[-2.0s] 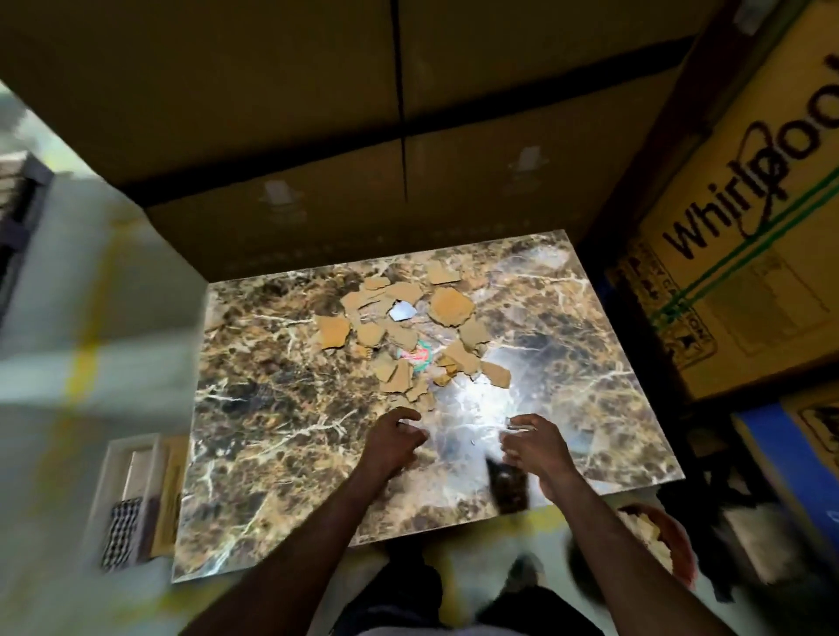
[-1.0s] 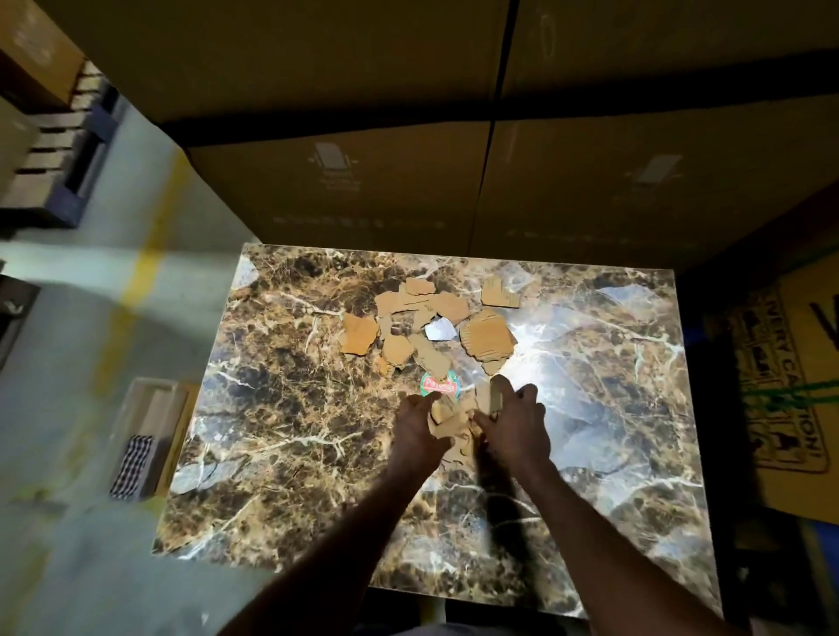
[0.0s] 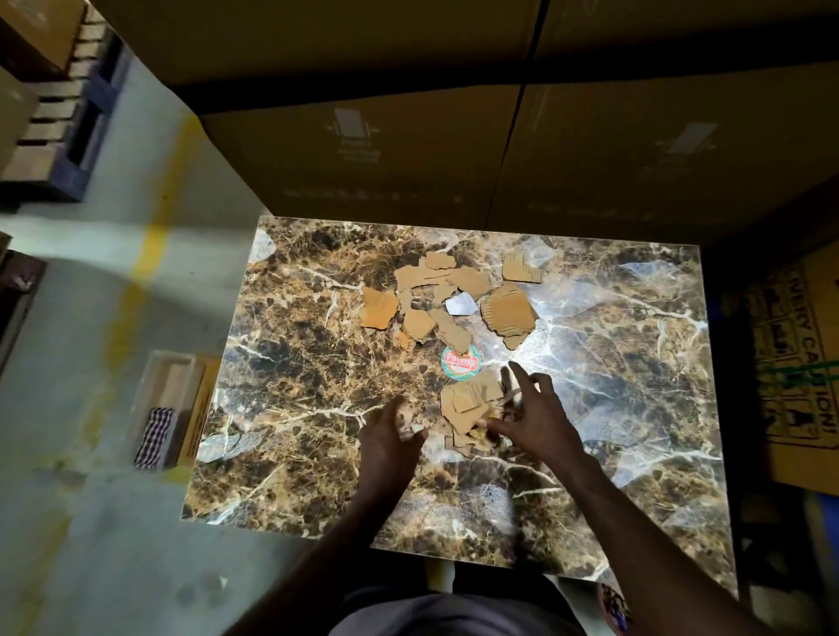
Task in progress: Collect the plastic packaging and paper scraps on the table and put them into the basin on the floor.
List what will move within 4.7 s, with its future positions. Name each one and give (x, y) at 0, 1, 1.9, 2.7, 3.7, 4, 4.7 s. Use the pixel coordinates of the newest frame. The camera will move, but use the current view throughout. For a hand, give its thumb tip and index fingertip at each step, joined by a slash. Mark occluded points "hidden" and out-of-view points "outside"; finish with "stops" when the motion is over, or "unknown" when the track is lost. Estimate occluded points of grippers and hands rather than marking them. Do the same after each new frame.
bunch of brown cardboard scraps: (471, 407) (478, 415) (485, 414) (486, 431) (661, 502) outside (696, 624)
left hand: (424, 434)/(403, 397) (483, 442)/(453, 409) (486, 435)/(470, 403) (489, 451)/(482, 423) (646, 509)/(629, 479) outside/(743, 620) outside/(682, 598)
right hand: (478, 424)/(509, 366) (481, 430)/(501, 405) (491, 420)/(487, 411) (488, 452)/(500, 422) (630, 507)/(665, 491) outside outside

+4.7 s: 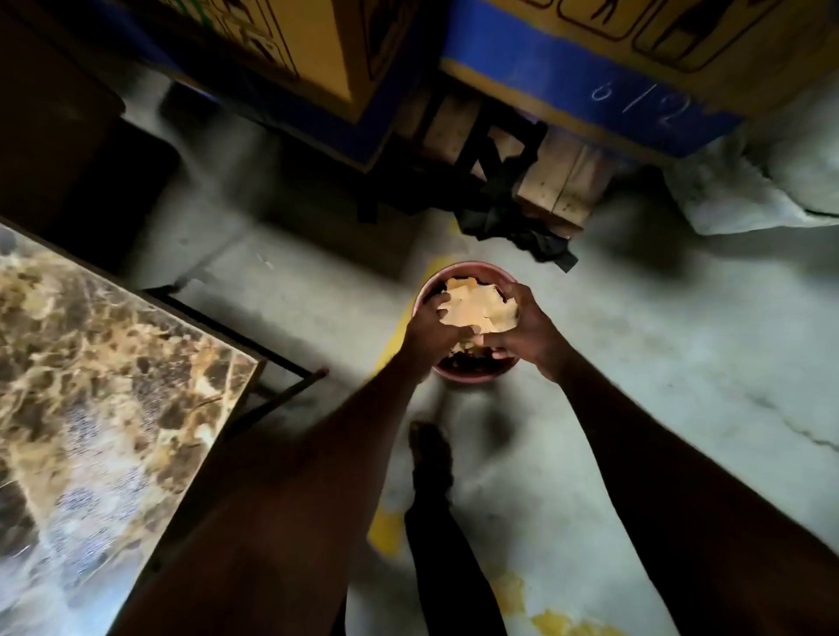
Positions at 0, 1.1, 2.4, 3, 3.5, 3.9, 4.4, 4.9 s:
bunch of brown cardboard scraps: (477, 308) (466, 329) stops
left hand: (482, 338)/(453, 305) outside outside outside outside outside outside outside
right hand: (476, 345)/(501, 293) outside outside outside outside outside outside outside

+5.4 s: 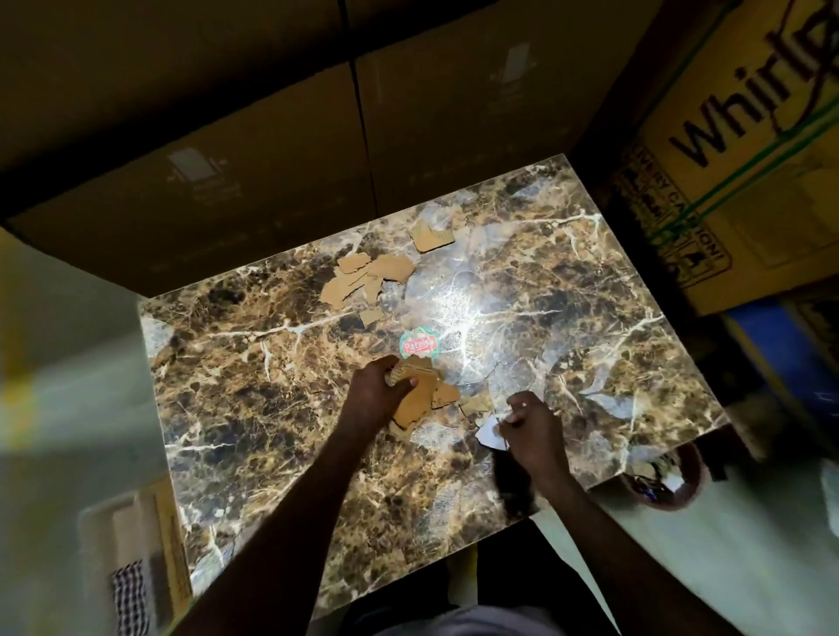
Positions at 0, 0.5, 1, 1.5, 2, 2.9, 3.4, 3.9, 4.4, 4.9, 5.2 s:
bunch of brown cardboard scraps: (416, 392) (444, 407) (453, 411) (454, 415) (517, 423) (715, 494) (656, 467) (655, 459) stops
white paper scrap: (494, 433) (471, 424) (481, 422) (479, 420) (555, 441) (753, 516) (680, 473) hidden hidden hidden hidden
left hand: (413, 382)/(403, 364) (448, 394)/(435, 382) (460, 397)/(454, 383) (456, 402)/(450, 385) (528, 407)/(524, 387) (742, 493)/(716, 476) (664, 461)/(657, 447) (683, 473)/(671, 453) (741, 437)/(764, 424) (485, 417)/(487, 393) (380, 417)/(382, 397)
right hand: (502, 435)/(507, 413) (460, 408)/(473, 386) (464, 406)/(481, 382) (460, 409)/(489, 397) (536, 416)/(548, 412) (728, 497)/(738, 498) (675, 466)/(680, 464) (702, 475)/(700, 465) (747, 432)/(750, 423) (519, 407)/(514, 403) (477, 400)/(460, 389)

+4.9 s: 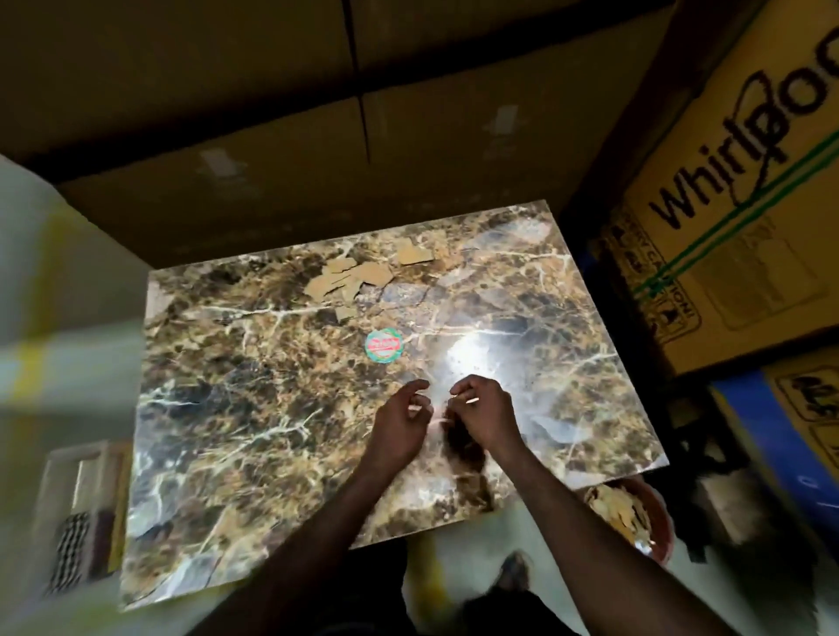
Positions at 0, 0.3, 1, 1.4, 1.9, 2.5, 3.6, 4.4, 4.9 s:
bunch of brown cardboard scraps: (347, 279) (347, 279) (347, 279) (343, 278) (370, 284) (371, 317) (374, 322) (337, 327) (306, 340)
left hand: (423, 411)/(429, 390) (331, 400)/(338, 384) (319, 330)/(321, 319) (328, 289)/(318, 268) (367, 299)/(341, 267) (366, 318)/(345, 302) (368, 330)/(351, 315) (332, 316)/(342, 315) (303, 330)/(301, 326)
right hand: (458, 409)/(452, 403) (424, 401)/(412, 389) (379, 312)/(380, 317) (363, 267)/(356, 264) (383, 277)/(389, 258) (388, 327)/(388, 296) (373, 316)/(375, 302) (340, 308)/(346, 301) (369, 278)/(367, 276)

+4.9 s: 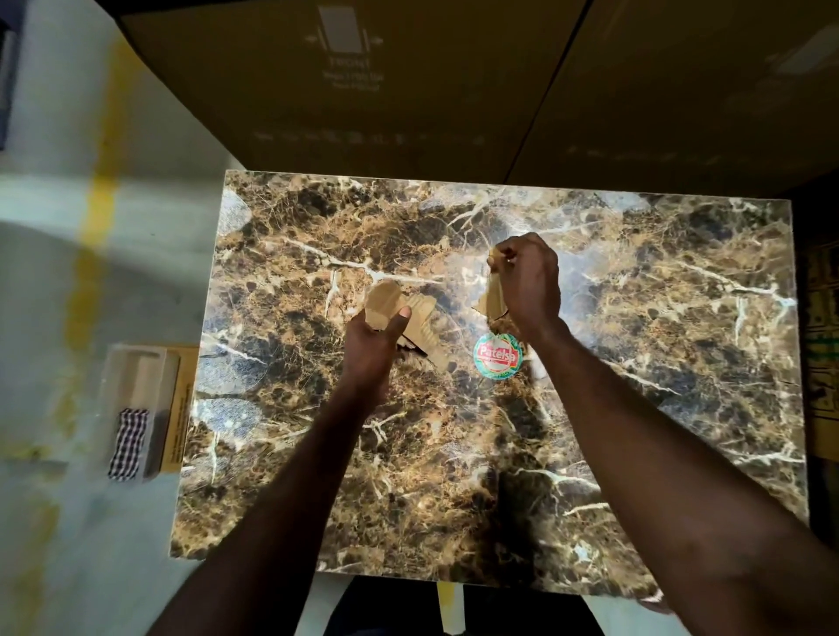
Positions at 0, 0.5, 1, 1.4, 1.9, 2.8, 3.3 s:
bunch of brown cardboard scraps: (404, 320) (423, 366) (437, 360) (448, 374) (517, 455) outside (681, 577)
left hand: (406, 315)/(404, 308) (429, 371)/(425, 340) (440, 368)/(431, 338) (455, 379)/(454, 366) (523, 449)/(524, 437) outside (687, 577)/(662, 545)
right hand: (504, 260)/(500, 254) (501, 316)/(497, 313) (488, 327)/(486, 329) (462, 384)/(462, 376) (526, 467)/(548, 460) outside (680, 587)/(692, 583)

